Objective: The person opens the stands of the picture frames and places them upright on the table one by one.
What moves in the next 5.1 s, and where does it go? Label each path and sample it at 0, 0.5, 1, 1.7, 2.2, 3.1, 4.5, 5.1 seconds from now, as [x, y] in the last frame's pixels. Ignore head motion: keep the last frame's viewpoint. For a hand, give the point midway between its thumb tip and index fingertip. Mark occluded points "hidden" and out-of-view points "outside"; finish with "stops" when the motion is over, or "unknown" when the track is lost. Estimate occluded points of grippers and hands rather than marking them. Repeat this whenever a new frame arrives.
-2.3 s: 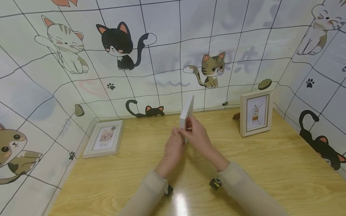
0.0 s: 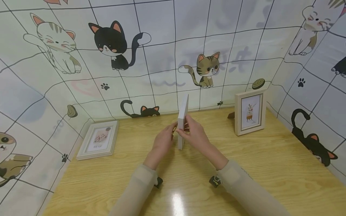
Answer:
left hand: [177, 129] [174, 128] [173, 127] [173, 127] [172, 130] [182, 135] [181, 133] [180, 126]
right hand: [180, 126] [180, 126] [180, 126] [180, 126] [180, 126] [180, 125] [191, 136] [195, 156]

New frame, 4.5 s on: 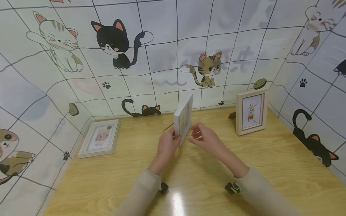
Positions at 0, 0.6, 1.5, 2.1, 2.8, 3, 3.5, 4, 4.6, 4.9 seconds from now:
white picture frame with potted plant print: [184, 119] [188, 117] [203, 115] stops
left hand: [182, 133] [182, 126] [191, 120] [192, 117] [191, 115] [187, 116] [171, 119] [150, 124] [113, 132] [100, 138]
right hand: [192, 135] [197, 155] [196, 156] [197, 156] [196, 157] [195, 157] [191, 153] [185, 147] [183, 144] [183, 144]

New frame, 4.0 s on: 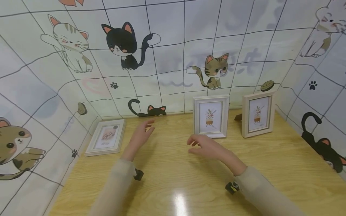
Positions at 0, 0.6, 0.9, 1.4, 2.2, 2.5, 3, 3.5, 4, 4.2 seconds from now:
white picture frame with pink flower print: [106, 137] [106, 137] [106, 137] [106, 137] [113, 136] [115, 135] [120, 134] [136, 131] [145, 125] [147, 122]
left hand: [156, 124] [120, 131] [107, 137] [93, 148] unknown
right hand: [191, 148] [189, 145] [188, 145] [188, 144] [190, 143] [190, 143] [189, 144] [185, 143] [177, 140] [174, 138]

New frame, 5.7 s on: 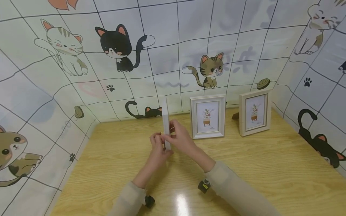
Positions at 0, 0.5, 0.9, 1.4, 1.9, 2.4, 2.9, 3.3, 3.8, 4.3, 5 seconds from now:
white picture frame with pink flower print: [166, 124] [166, 126] [166, 126] [166, 125] [166, 126] [166, 126] [164, 126] [162, 126] [161, 127] [160, 126] [157, 121]
left hand: [170, 146] [166, 144] [165, 135] [166, 133] [161, 132] [159, 131] [158, 132] [154, 126] [163, 121] [156, 119] [140, 110]
right hand: [166, 131] [167, 135] [167, 135] [167, 134] [167, 134] [167, 135] [165, 135] [163, 135] [163, 136] [166, 137] [179, 136]

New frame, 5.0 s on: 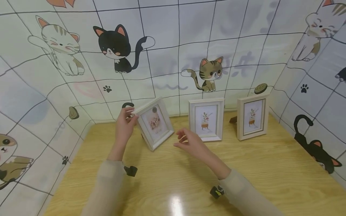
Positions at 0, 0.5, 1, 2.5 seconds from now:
right hand: [177, 140] [185, 137] [189, 137] [215, 97]

